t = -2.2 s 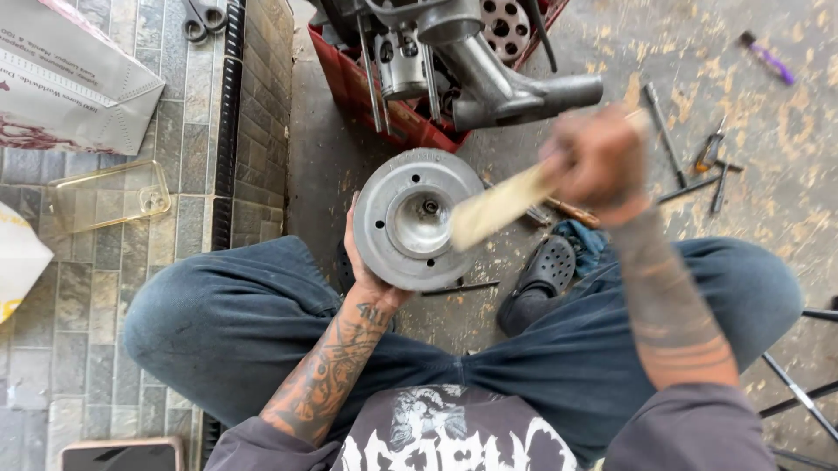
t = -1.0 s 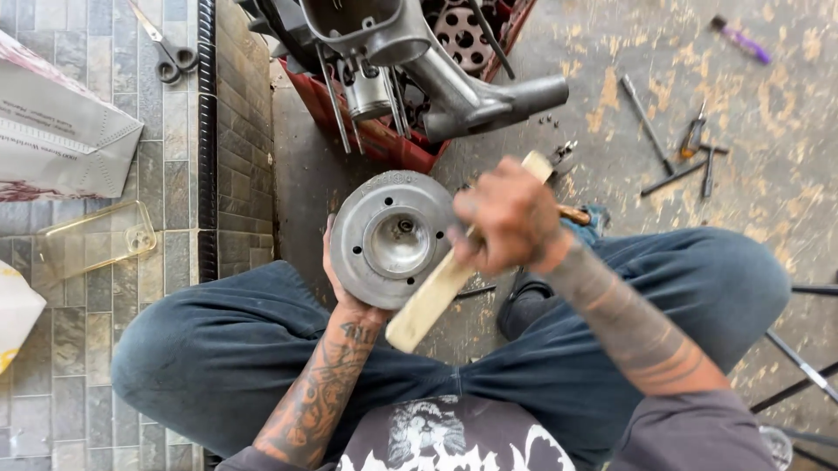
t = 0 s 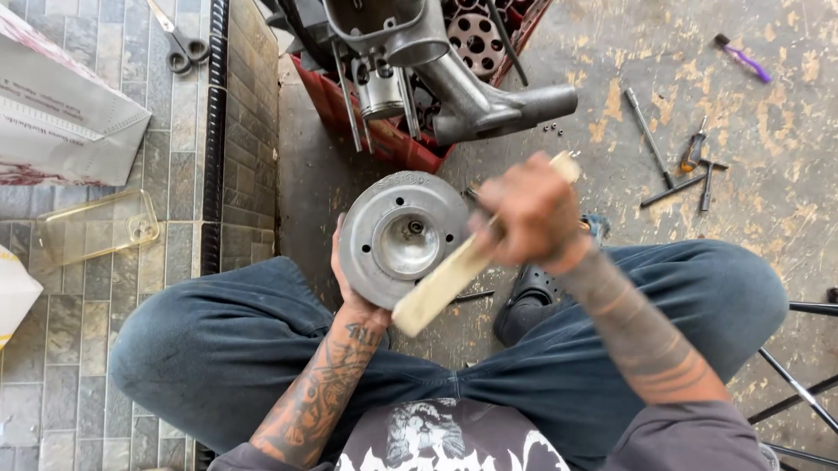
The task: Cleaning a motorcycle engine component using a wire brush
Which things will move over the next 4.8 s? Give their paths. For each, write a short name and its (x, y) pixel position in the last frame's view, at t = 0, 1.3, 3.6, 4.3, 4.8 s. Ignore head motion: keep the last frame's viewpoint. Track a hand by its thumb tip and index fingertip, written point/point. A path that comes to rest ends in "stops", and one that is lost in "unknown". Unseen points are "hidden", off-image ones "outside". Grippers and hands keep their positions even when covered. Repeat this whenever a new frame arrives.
wooden-handled wire brush: (477, 253) (480, 246) (603, 149) (517, 210) (478, 253)
right hand: (473, 216)/(497, 215) (491, 203)/(507, 207) (609, 98)/(616, 121) (507, 165)/(540, 161) (481, 215)/(519, 190)

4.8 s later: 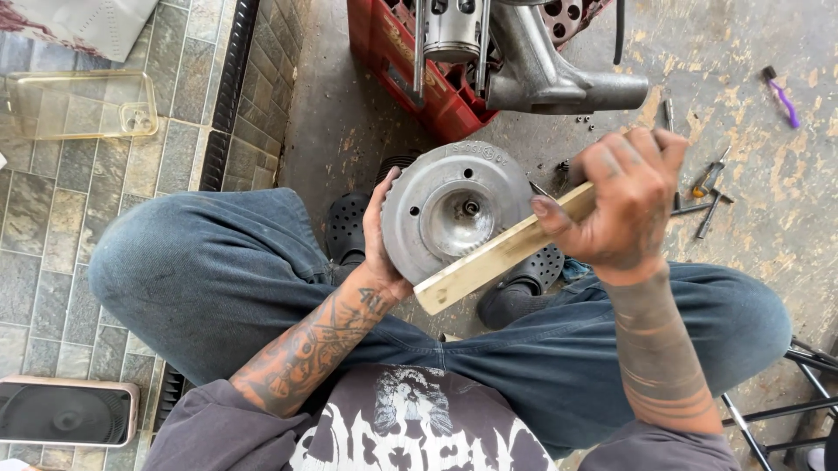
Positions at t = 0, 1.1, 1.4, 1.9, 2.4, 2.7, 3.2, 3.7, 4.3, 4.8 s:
round finned aluminum cylinder head: (457, 216) (464, 232) (465, 234) (458, 223) (462, 216) (462, 218) (461, 221) (460, 220) (454, 213) (455, 207)
wooden-handled wire brush: (530, 237) (566, 173) (556, 180) (483, 252) (580, 159) (573, 162) (498, 246) (578, 156) (512, 230) (542, 200)
left hand: (395, 172)/(438, 172) (405, 179)/(456, 184) (408, 179)/(457, 185) (407, 174)/(454, 179) (398, 172)/(443, 173) (400, 172)/(443, 171) (404, 172)/(446, 185) (400, 170)/(448, 180) (393, 173)/(442, 174) (394, 172)/(432, 170)
right hand: (552, 198)/(588, 180) (587, 135)/(615, 135) (580, 139)/(610, 135) (521, 192)/(553, 186) (600, 125)/(614, 139) (597, 132)/(618, 144) (557, 171)/(572, 177) (604, 124)/(623, 125) (567, 158)/(578, 165) (583, 148)/(592, 158)

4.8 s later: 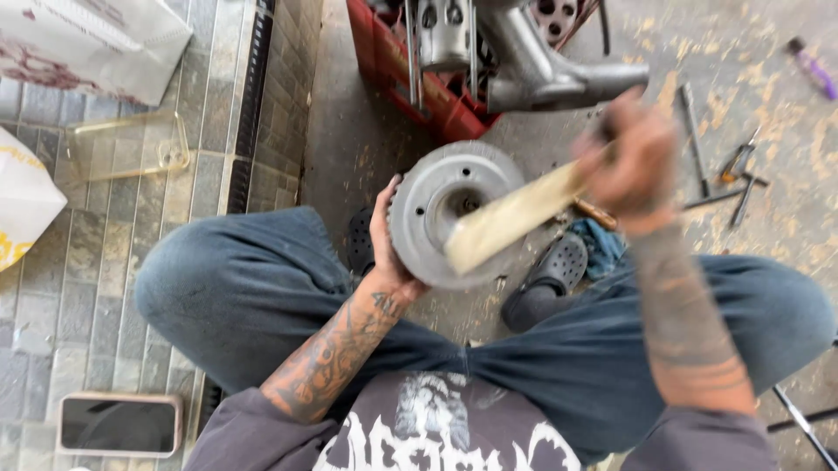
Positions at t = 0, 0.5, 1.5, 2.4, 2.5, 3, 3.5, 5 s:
round finned aluminum cylinder head: (457, 211) (455, 214) (463, 227) (461, 216) (465, 220) (466, 223) (468, 225) (466, 216)
wooden-handled wire brush: (545, 199) (528, 218) (563, 175) (499, 242) (570, 159) (491, 263) (573, 155) (503, 227)
left hand: (396, 182)/(433, 178) (394, 177)/(441, 179) (405, 183)/(443, 188) (404, 180)/(450, 181) (405, 181)/(449, 181) (402, 181)/(444, 186) (405, 180)/(456, 184) (410, 173)/(435, 192)
right hand: (580, 145)/(591, 154) (566, 154)/(584, 157) (604, 125)/(617, 139) (552, 162)/(565, 178) (601, 116)/(608, 134) (534, 183)/(549, 180) (606, 120)/(614, 131) (553, 159)/(573, 169)

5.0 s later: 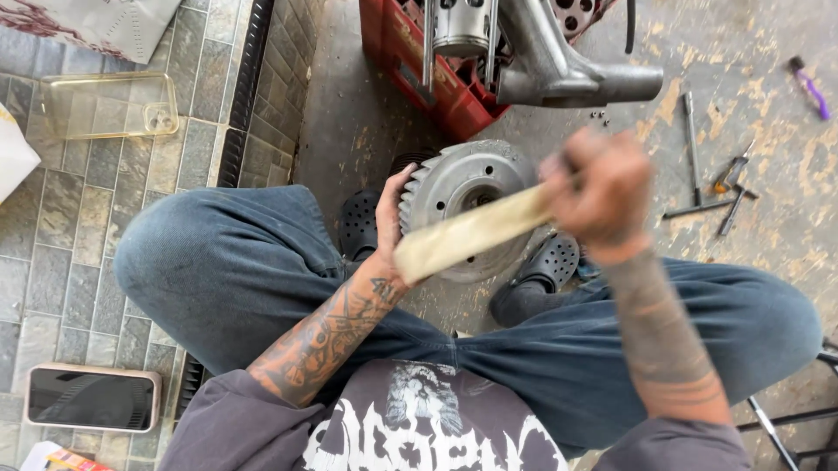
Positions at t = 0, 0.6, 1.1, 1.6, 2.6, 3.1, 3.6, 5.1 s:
round finned aluminum cylinder head: (470, 207) (468, 211) (473, 223) (457, 201) (451, 195) (448, 194) (458, 202) (464, 208)
wooden-handled wire brush: (505, 220) (493, 236) (526, 192) (562, 177) (577, 181) (494, 257) (606, 161) (511, 223)
left hand: (415, 158)/(439, 180) (415, 164)/(461, 172) (414, 174)/(455, 169) (391, 164)/(434, 163) (389, 160)/(433, 157) (385, 158)/(429, 154) (390, 163)/(437, 160) (406, 166)/(447, 165)
right hand: (563, 153)/(581, 165) (556, 164)/(567, 179) (575, 148)/(571, 167) (620, 122)/(622, 146) (608, 145)/(618, 156) (550, 184)/(562, 201) (642, 122)/(635, 147) (577, 153)/(583, 168)

